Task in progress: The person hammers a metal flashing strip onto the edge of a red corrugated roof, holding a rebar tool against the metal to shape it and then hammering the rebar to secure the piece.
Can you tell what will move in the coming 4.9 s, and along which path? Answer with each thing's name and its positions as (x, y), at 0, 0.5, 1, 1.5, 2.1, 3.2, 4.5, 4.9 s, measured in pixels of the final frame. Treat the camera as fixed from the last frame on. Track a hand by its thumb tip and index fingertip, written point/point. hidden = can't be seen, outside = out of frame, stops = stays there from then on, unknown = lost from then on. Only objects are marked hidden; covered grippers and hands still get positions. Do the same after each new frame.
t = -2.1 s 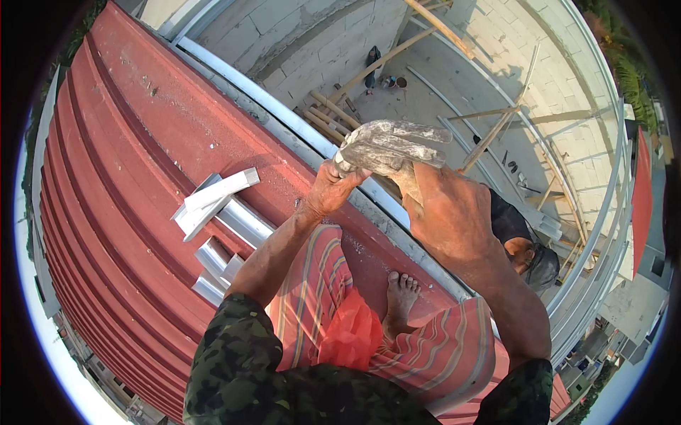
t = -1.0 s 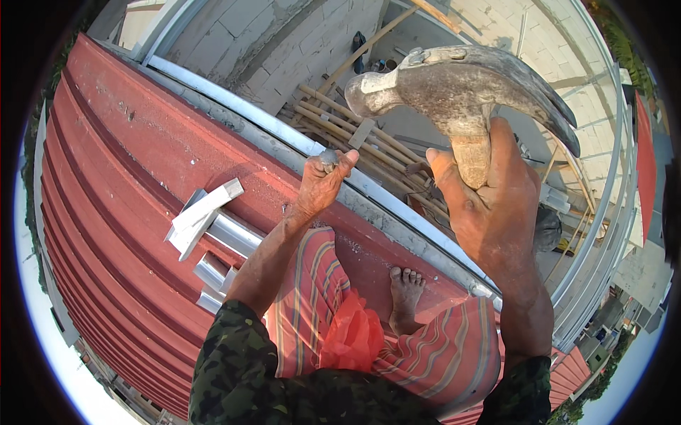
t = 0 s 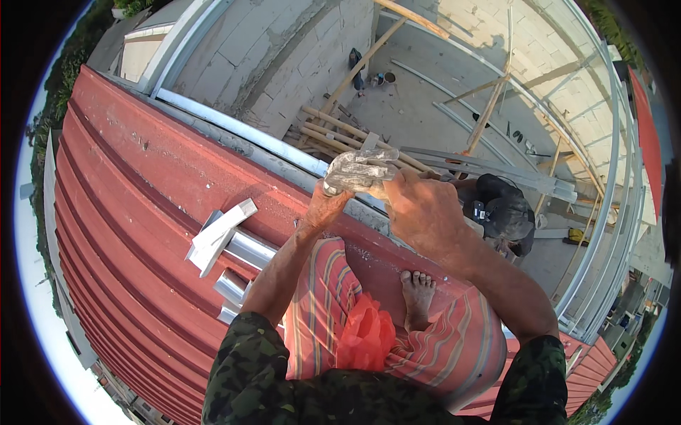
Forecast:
claw hammer with wooden handle: (367, 181) (396, 139) (386, 184) (376, 178) (431, 179) (507, 134) (395, 179) (392, 176)
steel rebar chisel: (330, 191) (325, 190) (327, 196) (320, 196) (300, 158) (349, 166) (339, 186) (336, 185)
left hand: (356, 178)/(345, 195) (353, 186)/(344, 198) (354, 182)/(346, 201) (347, 191)/(345, 196) (289, 129)/(298, 157) (369, 164)/(352, 185) (363, 181)/(364, 187) (358, 185)/(359, 181)
right hand: (397, 205)/(391, 174) (395, 174)/(405, 146) (393, 191)/(405, 180) (398, 199)/(402, 189) (423, 198)/(436, 183) (471, 154)/(487, 144) (415, 202)/(420, 192) (410, 199)/(416, 187)

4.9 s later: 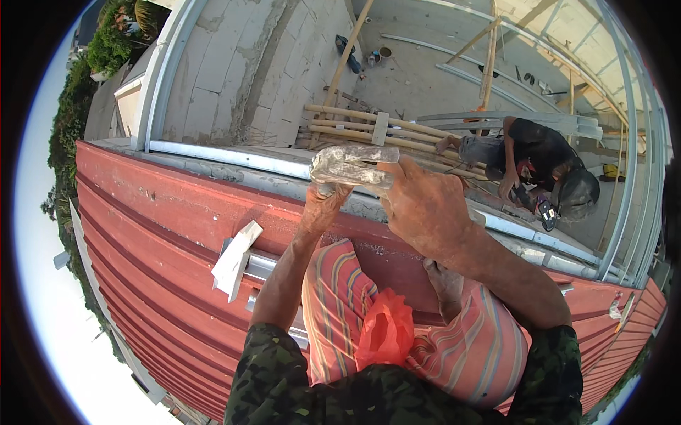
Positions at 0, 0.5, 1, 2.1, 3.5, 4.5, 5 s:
claw hammer with wooden handle: (362, 174) (423, 165) (384, 108) (341, 172) (407, 195) (412, 220) (420, 221)
steel rebar chisel: (325, 191) (302, 184) (323, 164) (322, 198) (286, 195) (297, 254) (301, 249)
left hand: (347, 186)/(348, 180) (304, 157)/(309, 187) (342, 150)/(339, 179) (349, 177)/(345, 201) (295, 184)/(285, 190) (321, 249)/(320, 235) (326, 246)/(322, 233)
right hand: (391, 195)/(392, 181) (419, 190)/(432, 178) (388, 151)/(396, 121) (374, 182)/(371, 160) (393, 209)/(406, 204) (401, 229)/(413, 221) (415, 234)/(426, 222)

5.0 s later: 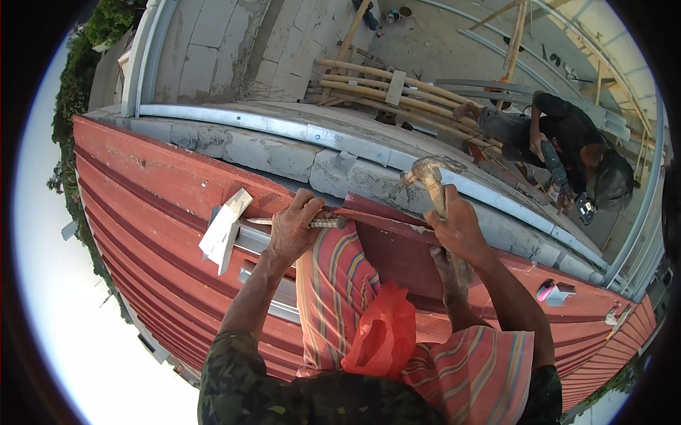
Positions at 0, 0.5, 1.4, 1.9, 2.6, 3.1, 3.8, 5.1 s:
claw hammer with wooden handle: (438, 200) (490, 212) (492, 236) (494, 238) (512, 234) (501, 224) (509, 232) (537, 211)
steel rebar chisel: (298, 222) (301, 217) (301, 209) (302, 209) (300, 214) (301, 213) (305, 209) (261, 156)
left hand: (327, 219)/(323, 204) (334, 218)/(326, 205) (336, 208)/(325, 201) (337, 208)/(327, 202) (334, 209)/(327, 204) (334, 209)/(325, 202) (338, 208)/(332, 195) (278, 135)/(294, 125)
right hand: (432, 214)/(446, 201) (480, 221)/(492, 215) (480, 239)/(488, 228) (480, 242)/(487, 234) (457, 163)/(452, 145) (403, 143)/(394, 127) (409, 144)/(407, 129) (415, 153)/(413, 135)

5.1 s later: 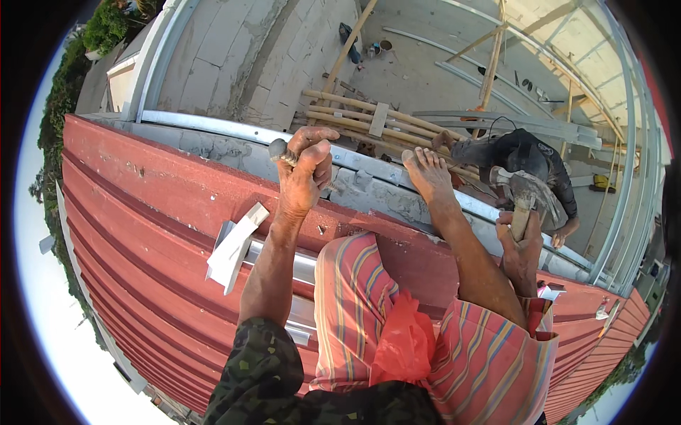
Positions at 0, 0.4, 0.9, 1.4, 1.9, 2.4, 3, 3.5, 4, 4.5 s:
claw hammer with wooden handle: (522, 210) (497, 186) (437, 87) outside (376, 64) (338, 144) (330, 11) (386, 98) (410, 119) (393, 115)
steel rebar chisel: (295, 165) (290, 170) (321, 164) (328, 169) (320, 165) (330, 160) (316, 162) (291, 165) (279, 168) (311, 153)
left hand: (315, 145)/(326, 138) (324, 157)/(335, 154) (344, 169)/(355, 169) (346, 175)/(356, 170) (346, 167)/(355, 162) (349, 164)/(358, 156) (334, 165)/(343, 163) (303, 149)/(309, 146) (299, 155)/(308, 150) (335, 154)/(344, 154)
right hand: (413, 172)/(411, 157) (492, 215)/(496, 185) (414, 183)/(442, 130) (375, 166)/(409, 93) (364, 171)/(384, 117) (374, 166)/(386, 135) (329, 136)/(353, 90) (400, 160)/(426, 127) (415, 167)/(439, 146) (407, 165)/(425, 136)

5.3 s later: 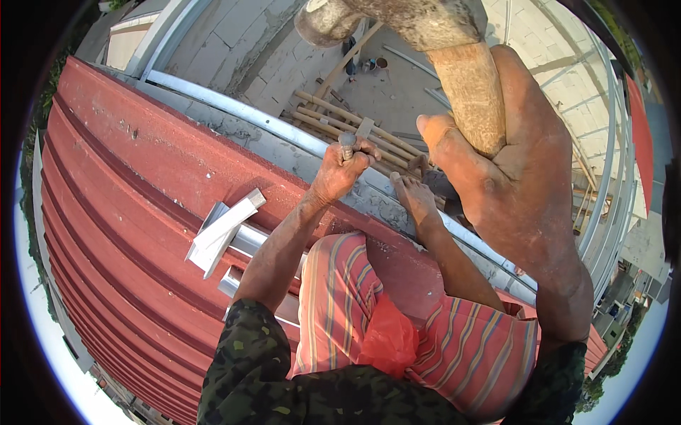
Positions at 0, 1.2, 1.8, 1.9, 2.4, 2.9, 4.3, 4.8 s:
claw hammer with wooden handle: (463, 62) (436, 108) (473, 161) (466, 166) (544, 106) (424, 171) (476, 151) (470, 164)
steel rebar chisel: (347, 152) (331, 147) (331, 156) (338, 161) (371, 164) (362, 173) (359, 175) (326, 195)
left hand: (363, 161)/(370, 162) (345, 132)/(349, 131) (349, 140)/(359, 140) (360, 146)/(368, 150) (390, 166)/(387, 177) (394, 167)/(382, 186) (384, 175)/(373, 191) (318, 175)/(321, 200)
right hand: (427, 146)/(453, 106) (440, 158)/(455, 137) (469, 195)/(484, 183) (462, 199)/(477, 184) (475, 168)/(495, 137) (446, 191)/(461, 173) (454, 183)/(476, 155) (461, 199)/(476, 181)

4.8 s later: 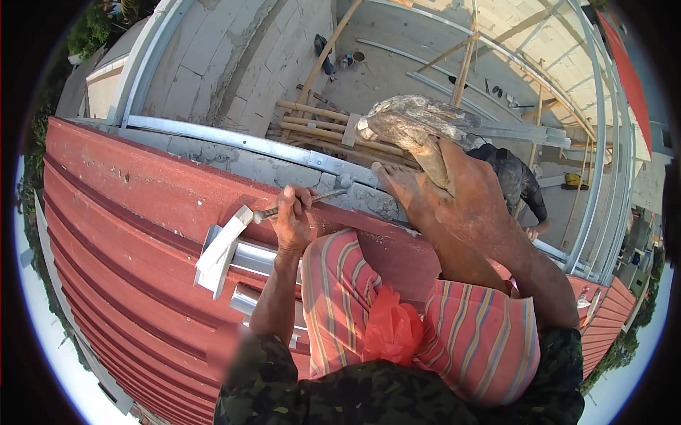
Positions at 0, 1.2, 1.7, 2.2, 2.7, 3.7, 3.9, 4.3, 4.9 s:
claw hammer with wooden handle: (424, 143) (360, 156) (364, 151) (382, 97) (393, 120) (317, 104) (305, 139) (311, 132) (352, 168)
steel rebar chisel: (298, 205) (328, 175) (320, 178) (318, 178) (295, 172) (305, 169) (312, 169) (316, 166) (330, 179)
left hand: (285, 189)/(295, 210) (364, 166)/(352, 178) (348, 162)/(350, 178) (345, 168)/(343, 186) (299, 156)/(307, 169) (313, 156)/(317, 168) (322, 157)/(325, 167) (333, 167)/(335, 175) (354, 176)/(350, 185)
right hand: (422, 182)/(434, 160) (381, 187)/(383, 148) (392, 181)/(400, 155) (382, 173)/(397, 140) (398, 162)/(414, 141) (339, 153)/(343, 122) (342, 156)/(340, 134) (352, 156)/(344, 130) (381, 192)/(373, 149)

